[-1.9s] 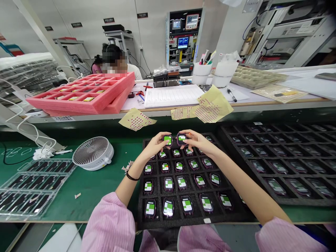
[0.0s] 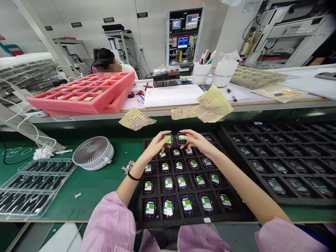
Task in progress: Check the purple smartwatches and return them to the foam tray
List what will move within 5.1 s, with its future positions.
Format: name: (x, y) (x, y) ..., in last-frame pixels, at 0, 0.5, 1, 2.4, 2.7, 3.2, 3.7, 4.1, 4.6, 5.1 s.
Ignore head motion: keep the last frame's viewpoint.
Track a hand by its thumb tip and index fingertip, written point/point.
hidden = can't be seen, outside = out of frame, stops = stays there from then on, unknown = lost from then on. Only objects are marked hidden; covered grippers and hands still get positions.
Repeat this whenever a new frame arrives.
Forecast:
purple smartwatch: (168, 139) (170, 140) (176, 148) (183, 140) (184, 139) (184, 141) (185, 141) (185, 142) (185, 141) (177, 133)
purple smartwatch: (182, 139) (182, 139) (182, 147) (190, 139) (190, 138) (190, 140) (190, 140) (191, 141) (191, 140) (183, 131)
orange stick tool: hidden hidden (188, 142) (196, 137) (202, 131) (225, 134) (223, 136) (221, 136) (223, 139) (205, 139)
left hand: (170, 137)/(171, 132) (175, 148)/(174, 133) (177, 153)/(183, 143) (189, 146)/(190, 134) (189, 146)/(190, 132) (190, 149)/(190, 135) (191, 149)/(189, 136) (191, 150)/(190, 136) (192, 150)/(190, 136) (187, 138)/(183, 129)
right hand: (183, 137)/(179, 133) (184, 135)/(180, 133) (179, 148)/(176, 138) (186, 142)/(184, 136) (196, 131)/(191, 125) (231, 127)/(214, 138) (226, 131)/(210, 141) (223, 131)/(211, 141) (222, 135)/(209, 142) (189, 143)/(204, 147)

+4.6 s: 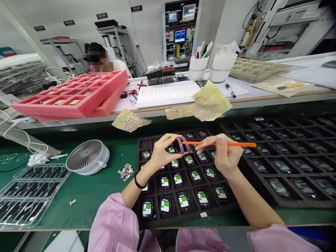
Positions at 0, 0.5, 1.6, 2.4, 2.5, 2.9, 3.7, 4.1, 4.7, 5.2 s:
purple smartwatch: (179, 144) (171, 136) (175, 143) (157, 137) (153, 137) (145, 143) stops
purple smartwatch: (185, 143) (176, 135) (180, 142) (162, 136) (158, 138) (155, 142) stops
purple smartwatch: hidden hidden hidden (179, 139) (179, 139) (179, 139) (179, 138) (176, 135) (167, 148) (172, 146)
purple smartwatch: (190, 135) (190, 135) (190, 135) (190, 135) (190, 135) (190, 135) (190, 136) (190, 134) (180, 146) (183, 144)
orange stick tool: (219, 143) (200, 142) (192, 149) (205, 139) (200, 135) (199, 130) hidden hidden (193, 134) (193, 137)
left hand: (187, 153)/(184, 138) (181, 142)/(177, 131) (175, 139)/(183, 143) (166, 141)/(163, 136) (160, 143)/(157, 137) (150, 146)/(149, 139) (179, 142)/(178, 136) (178, 140)/(175, 133) (170, 139)/(174, 138) (177, 146)/(176, 140)
right hand: (218, 139)/(204, 147) (183, 148)/(199, 151) (179, 154)/(184, 163) (196, 136)/(190, 141) (193, 131)/(187, 135) (194, 129)/(194, 130) (185, 132)/(187, 130) (185, 128)/(184, 129) (183, 137)/(182, 134) (185, 141)/(183, 137)

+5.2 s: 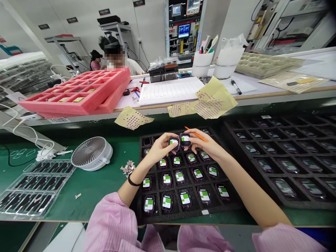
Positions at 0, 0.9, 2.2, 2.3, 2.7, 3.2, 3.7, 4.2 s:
left hand: (179, 143)/(178, 138) (181, 152)/(181, 135) (176, 139)/(177, 135) (176, 139)/(177, 135) (179, 145)/(176, 134) (176, 139)/(177, 140) (180, 147)/(180, 137) (176, 140)/(178, 141)

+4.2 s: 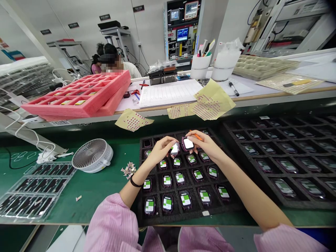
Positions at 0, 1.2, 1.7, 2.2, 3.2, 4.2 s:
left hand: (176, 141)/(178, 143) (178, 146)/(177, 138) (179, 147)/(179, 141) (179, 143)/(176, 143) (177, 141)/(177, 141) (179, 152)/(181, 139)
right hand: (187, 137)/(186, 138) (185, 144)/(185, 136) (186, 140)/(187, 137) (187, 137)/(187, 137) (186, 142)/(185, 135) (187, 138)/(183, 137)

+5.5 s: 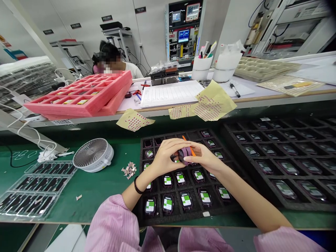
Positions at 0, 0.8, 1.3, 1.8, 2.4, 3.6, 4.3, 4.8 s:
purple smartwatch: (183, 155) (180, 152) (181, 152) (185, 155) (183, 153) (181, 146) (171, 137) (169, 139)
purple smartwatch: (188, 153) (186, 151) (186, 151) (189, 153) (188, 152) (187, 144) (189, 139) (183, 136)
orange stick tool: (190, 147) (230, 148) (230, 149) (232, 148) (227, 151) (202, 142) (203, 137) (188, 132)
left hand: (188, 161)/(192, 147) (186, 159)/(186, 143) (185, 159)/(186, 144) (189, 162)/(189, 147) (187, 161)/(188, 146) (188, 155)/(185, 139) (174, 143)/(170, 132) (171, 143)/(167, 137)
right hand: (183, 160)/(176, 147) (235, 145)/(211, 154) (231, 146)/(210, 155) (219, 143)/(203, 154) (213, 146)/(200, 156) (187, 145)/(200, 146) (190, 137)/(200, 140) (183, 133)/(186, 134)

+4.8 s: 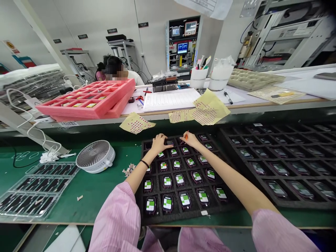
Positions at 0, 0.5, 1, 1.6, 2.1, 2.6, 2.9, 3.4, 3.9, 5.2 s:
purple smartwatch: hidden (150, 155) (154, 150) (171, 141) (173, 140) (174, 142) stops
purple smartwatch: (203, 137) (203, 138) (201, 137) (197, 135) (186, 137) stops
orange stick tool: (187, 135) (205, 134) hidden hidden (197, 137) (197, 139) stops
left hand: (171, 146)/(167, 140) (151, 159)/(150, 154) (158, 156)/(155, 150) (176, 145)/(171, 139) (177, 142)/(176, 135) stops
right hand: (182, 137)/(186, 137) (201, 135)/(203, 134) (197, 133)/(198, 132) (195, 131)/(193, 131) (186, 138)/(186, 137) (188, 141)/(186, 138) (189, 140)/(186, 138) (189, 139)/(187, 138) (190, 138)/(187, 138) (187, 142)/(186, 138)

